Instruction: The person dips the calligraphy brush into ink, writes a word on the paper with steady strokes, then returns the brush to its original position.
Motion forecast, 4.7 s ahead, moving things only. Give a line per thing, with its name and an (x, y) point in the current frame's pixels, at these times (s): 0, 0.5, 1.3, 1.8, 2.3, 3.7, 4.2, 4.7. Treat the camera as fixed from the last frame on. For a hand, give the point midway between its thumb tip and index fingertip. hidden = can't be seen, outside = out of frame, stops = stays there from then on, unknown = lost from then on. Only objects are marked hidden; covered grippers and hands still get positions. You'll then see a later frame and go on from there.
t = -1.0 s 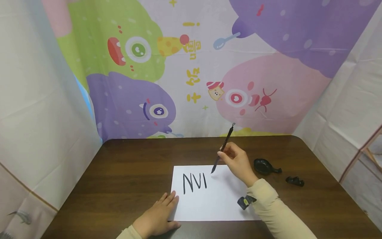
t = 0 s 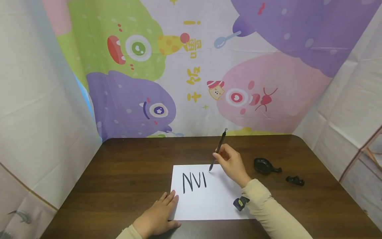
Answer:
black calligraphy brush: (218, 151) (216, 152) (216, 155) (216, 157) (216, 159) (220, 151) (220, 152) (222, 153)
right hand: (212, 152) (211, 153) (210, 156) (211, 158) (211, 160) (214, 153) (214, 154) (216, 154)

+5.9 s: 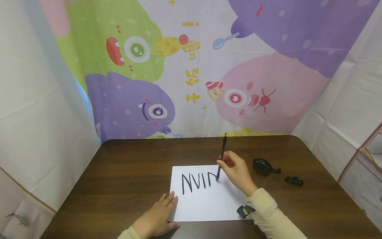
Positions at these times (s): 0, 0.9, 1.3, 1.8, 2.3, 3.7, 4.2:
black calligraphy brush: (221, 157) (213, 161) (223, 153) (232, 151) (230, 153) (227, 157) (228, 160)
right hand: (215, 159) (208, 163) (217, 155) (225, 153) (223, 154) (221, 159) (221, 161)

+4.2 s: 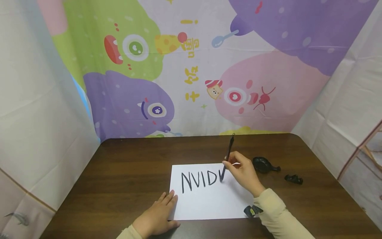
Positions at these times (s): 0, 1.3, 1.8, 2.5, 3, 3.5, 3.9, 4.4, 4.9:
black calligraphy brush: (227, 159) (237, 152) (237, 151) (233, 153) (231, 155) (230, 158) (229, 159) (228, 162) (235, 156)
right hand: (221, 160) (229, 154) (230, 152) (227, 154) (225, 157) (224, 159) (223, 160) (222, 163) (228, 157)

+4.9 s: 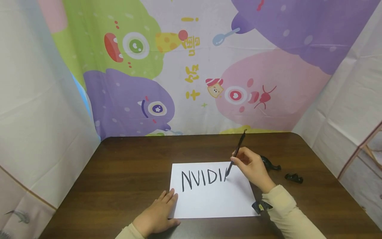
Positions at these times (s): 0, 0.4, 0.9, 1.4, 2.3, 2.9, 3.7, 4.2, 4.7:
black calligraphy brush: (235, 155) (241, 149) (240, 150) (240, 152) (243, 157) (246, 159) (244, 153) (239, 155) (240, 156)
right hand: (228, 156) (233, 151) (232, 152) (232, 154) (236, 159) (239, 161) (235, 155) (232, 157) (232, 157)

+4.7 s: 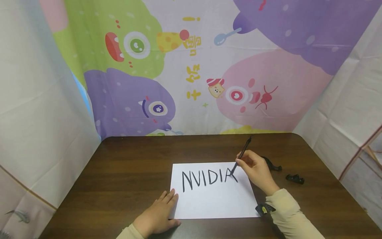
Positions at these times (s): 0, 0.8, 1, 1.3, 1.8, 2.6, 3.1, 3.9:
black calligraphy brush: (241, 156) (244, 156) (250, 151) (258, 145) (276, 132) (296, 135) (298, 148) hidden
right hand: (233, 158) (237, 156) (242, 153) (249, 147) (266, 138) (288, 134) (291, 143) unknown

